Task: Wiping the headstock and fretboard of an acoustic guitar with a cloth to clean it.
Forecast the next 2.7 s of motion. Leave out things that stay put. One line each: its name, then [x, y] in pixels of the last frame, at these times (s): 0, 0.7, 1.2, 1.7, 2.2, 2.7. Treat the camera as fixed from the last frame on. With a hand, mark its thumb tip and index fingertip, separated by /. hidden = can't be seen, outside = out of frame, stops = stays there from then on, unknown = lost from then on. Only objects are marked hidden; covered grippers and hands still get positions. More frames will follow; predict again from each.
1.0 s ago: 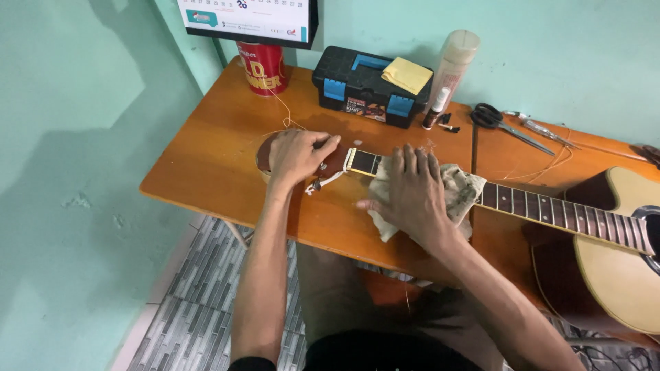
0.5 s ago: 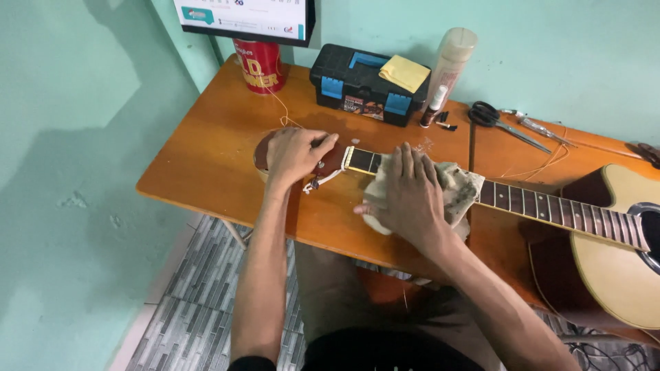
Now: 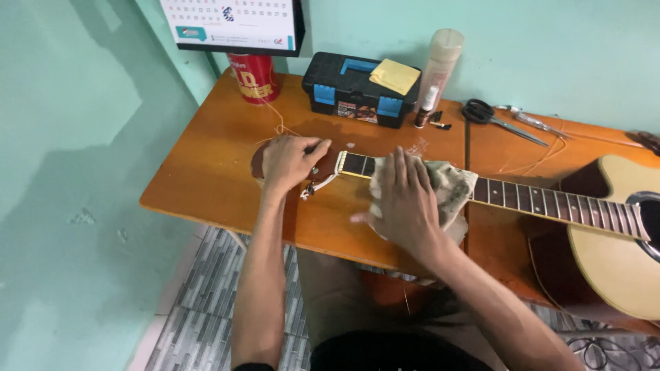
stained beige cleaning cloth: [428, 198] [430, 196] [426, 203] [418, 206] stops
right hand: [354, 228]/[390, 160] [349, 217]/[391, 152] [368, 199]/[388, 159] [386, 193]/[389, 180] [393, 173]/[409, 182] [393, 171]/[408, 181]

